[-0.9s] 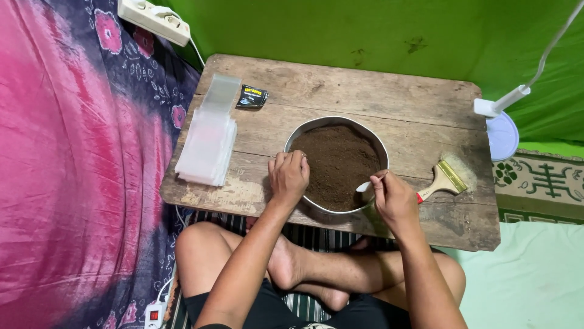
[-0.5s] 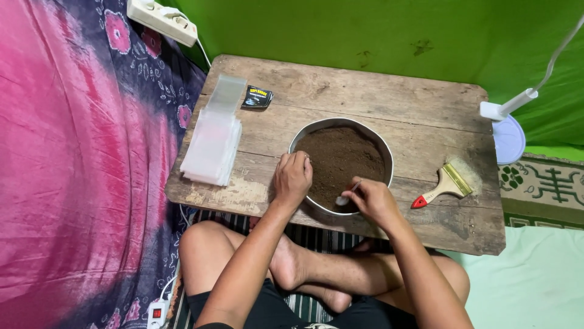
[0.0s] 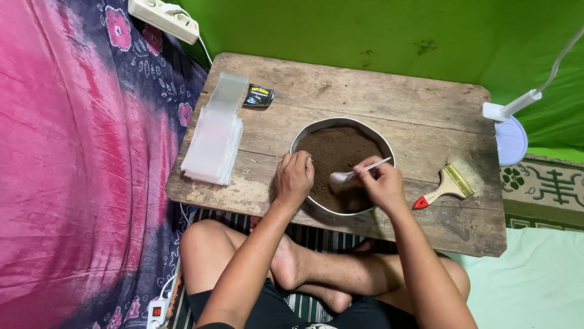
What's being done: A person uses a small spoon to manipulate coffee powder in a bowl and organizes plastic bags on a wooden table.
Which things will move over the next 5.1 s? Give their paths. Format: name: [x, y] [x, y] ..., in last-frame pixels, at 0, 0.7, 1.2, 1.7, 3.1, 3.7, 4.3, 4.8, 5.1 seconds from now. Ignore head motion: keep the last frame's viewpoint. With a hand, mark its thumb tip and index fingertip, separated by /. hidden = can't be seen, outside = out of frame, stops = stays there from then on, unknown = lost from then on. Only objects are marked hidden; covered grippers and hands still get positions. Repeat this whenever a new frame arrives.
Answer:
white plastic spoon: [353, 173] [373, 161] [375, 156] [372, 178] [380, 191] [386, 182] [372, 140] [362, 180] [355, 196]
small metal spoon: hidden hidden hidden hidden hidden hidden [326, 136] [329, 164] [323, 171]
left hand: [308, 160]/[307, 160] [312, 158]/[311, 156] [311, 155]/[310, 155] [317, 142]/[314, 144] [305, 154]/[305, 154] [321, 138]/[319, 137] [325, 136]/[325, 138] [328, 164]/[328, 165] [320, 172]/[321, 170]
right hand: [357, 168]/[357, 170] [384, 158]/[383, 160] [375, 163]/[373, 160] [374, 183]/[371, 182] [383, 194]/[380, 192] [388, 189]/[386, 186] [378, 147]/[373, 142] [365, 185]/[358, 181] [362, 201]/[356, 199]

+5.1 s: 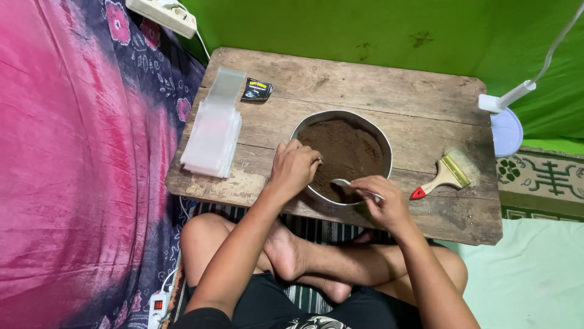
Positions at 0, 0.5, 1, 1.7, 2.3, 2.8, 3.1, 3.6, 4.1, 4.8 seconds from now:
white plastic spoon: [350, 186] [351, 157] [375, 172] [355, 175] [365, 161] [361, 187] [385, 163] [381, 161] [384, 161] [351, 180]
small metal spoon: [319, 162] hidden hidden hidden hidden [326, 151] [308, 154] [354, 152] [350, 147] [317, 149]
left hand: [316, 163]/[318, 161] [319, 137]/[318, 139] [311, 158]/[310, 157] [307, 131]/[305, 134] [308, 142]/[306, 143] [321, 149]/[320, 149] [303, 151]/[303, 151] [350, 150]/[351, 150] [343, 143]/[344, 143] [314, 150]/[316, 147]
right hand: [357, 190]/[352, 188] [356, 159]/[352, 156] [371, 179]/[373, 180] [357, 174]/[359, 175] [365, 162]/[368, 162] [364, 188]/[365, 186] [388, 164]/[388, 162] [384, 163]/[383, 161] [388, 162]/[387, 160] [351, 183]/[349, 181]

